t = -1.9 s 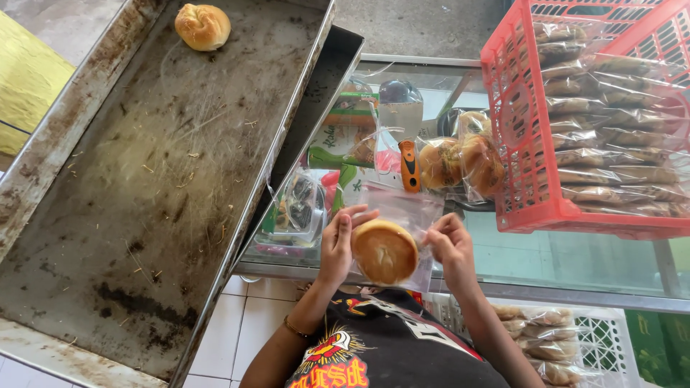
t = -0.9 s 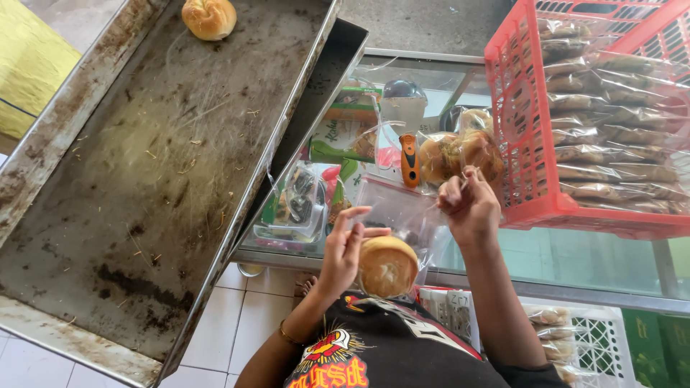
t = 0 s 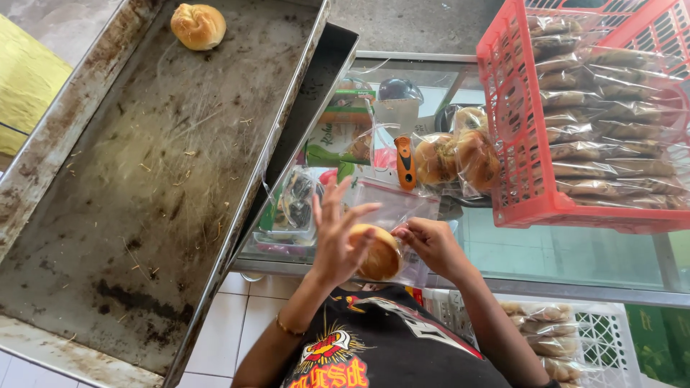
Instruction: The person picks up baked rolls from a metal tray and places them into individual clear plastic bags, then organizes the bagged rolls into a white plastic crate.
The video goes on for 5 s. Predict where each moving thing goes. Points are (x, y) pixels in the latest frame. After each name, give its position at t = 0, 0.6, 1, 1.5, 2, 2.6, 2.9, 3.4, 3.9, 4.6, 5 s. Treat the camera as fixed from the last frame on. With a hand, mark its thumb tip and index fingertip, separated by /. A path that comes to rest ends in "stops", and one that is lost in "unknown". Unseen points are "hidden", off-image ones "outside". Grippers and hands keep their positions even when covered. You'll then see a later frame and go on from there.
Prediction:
golden roll in clear bag: (375, 253) (370, 263) (367, 260) (375, 253) (380, 249) (382, 250) (380, 251) (374, 254) (377, 253) (376, 255) (373, 194)
left hand: (371, 225)/(371, 202) (415, 203)/(393, 206) (407, 218)/(397, 213) (413, 213)/(412, 203) (350, 214)/(358, 198) (363, 220)/(368, 204) (354, 218)/(367, 210) (348, 217)/(360, 210) (340, 219)/(341, 227) (354, 228)/(340, 224) (347, 187)/(333, 190)
right hand: (399, 232)/(401, 234) (394, 244)/(394, 238) (396, 242)/(403, 237) (401, 233)/(400, 217) (412, 224)/(401, 217) (418, 226)/(405, 220) (421, 230)/(409, 219) (427, 231)/(409, 221) (426, 228)/(426, 237) (417, 229)/(416, 202) (453, 234)/(446, 216)

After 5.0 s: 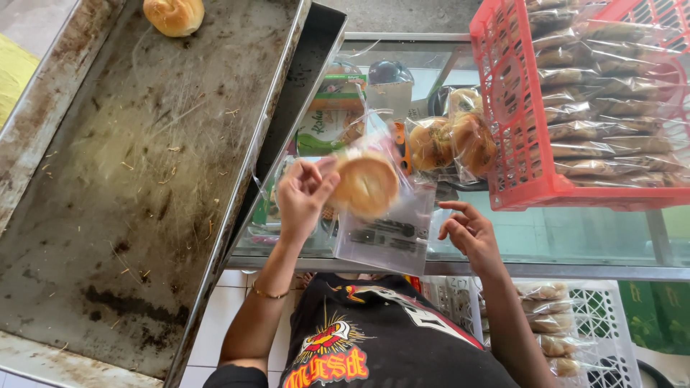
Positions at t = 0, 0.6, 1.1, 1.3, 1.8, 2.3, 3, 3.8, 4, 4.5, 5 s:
golden roll in clear bag: (365, 184) (349, 126) stops
round golden bread roll: (174, 14) (174, 14) (174, 14) (174, 14) (174, 14) (174, 14) (174, 14) (174, 14) (203, 24) (158, 61) (339, 145)
clear plastic bag: hidden hidden (399, 214) (423, 227) (467, 220) (443, 231) (336, 220) (330, 214) (311, 225) (322, 214) (312, 184)
left hand: (339, 179)/(325, 183) (390, 204)/(392, 186) (399, 226)/(386, 177) (392, 229)/(390, 180) (420, 202)/(425, 197) (403, 228)/(391, 210) (332, 255)/(326, 233) (310, 232)/(306, 209) (311, 239)/(310, 212) (303, 231)/(305, 210) (306, 202)/(304, 172)
right hand: (448, 222)/(440, 203) (427, 216)/(453, 214) (449, 230)/(462, 236) (472, 239)/(480, 244) (511, 219)/(516, 223) (477, 214)/(487, 184) (354, 234)/(337, 216) (221, 35)/(228, 28) (220, 20)/(244, 16) (198, 66)/(159, 16) (393, 149)/(371, 127)

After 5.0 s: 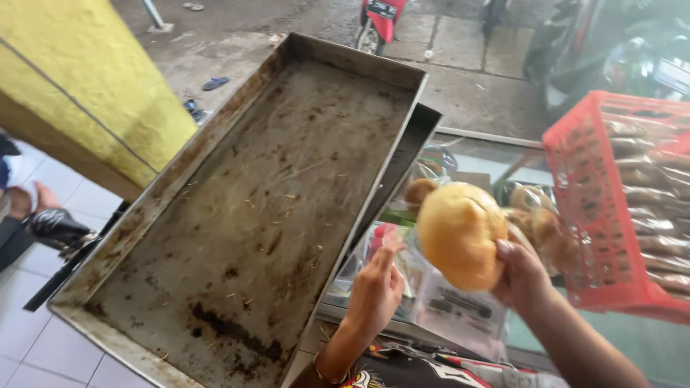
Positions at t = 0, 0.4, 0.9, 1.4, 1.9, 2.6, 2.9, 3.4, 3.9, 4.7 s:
round golden bread roll: (463, 235) (467, 318) (498, 300) (506, 282) (523, 293) (508, 320) (485, 313) (495, 342) stops
clear plastic bag: (405, 257) (463, 264) (466, 261) (483, 270) (502, 286) (490, 306) (475, 310) (481, 333) (485, 328) (480, 331)
left hand: (395, 272)/(401, 245) (431, 286)/(439, 256) (453, 297)/(473, 269) (493, 348)/(537, 328) (480, 301)/(498, 260) (472, 291)/(478, 259) (453, 265)/(468, 263) (474, 293)/(487, 295) (471, 290)/(489, 279) (465, 291)/(482, 271)
right hand: (500, 244)/(471, 217) (498, 310)/(474, 316) (518, 306)/(496, 309) (512, 318)/(501, 323) (535, 335)/(557, 314) (534, 311)/(523, 309) (521, 308)/(510, 310) (499, 278)/(496, 276) (519, 263)/(521, 252) (502, 260)/(506, 259)

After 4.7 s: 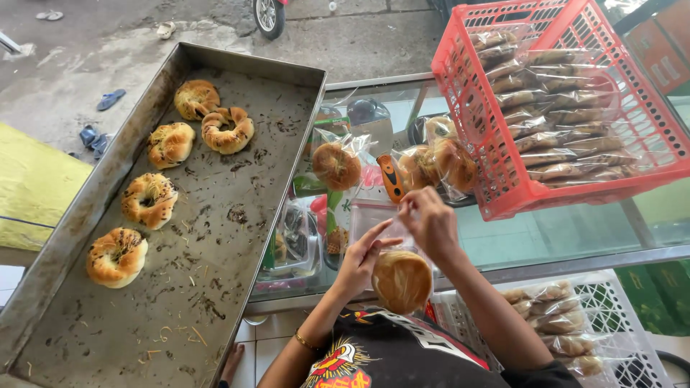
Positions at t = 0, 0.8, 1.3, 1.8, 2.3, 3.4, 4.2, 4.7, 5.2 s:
round golden bread roll: (402, 281) (359, 265) (370, 268) (371, 266) (372, 265) (429, 283) (465, 286) (522, 289) (655, 369)
clear plastic bag: (402, 275) (360, 260) (369, 265) (373, 266) (373, 266) (432, 281) (465, 278) (527, 282) (656, 369)
left hand: (381, 244)/(390, 220) (323, 236)/(323, 212) (322, 240)/(319, 215) (332, 238)/(345, 230) (331, 246)/(334, 253) (400, 267)/(383, 267) (467, 175)/(446, 179) (548, 264)/(527, 253) outside/(632, 356)
right hand: (404, 204)/(408, 202) (474, 197)/(477, 196) (387, 237)/(379, 236) (402, 242)/(390, 233) (401, 239)/(406, 223) (498, 305)/(498, 290) (501, 281)/(487, 265) (539, 312)/(538, 296) (622, 387)/(655, 387)

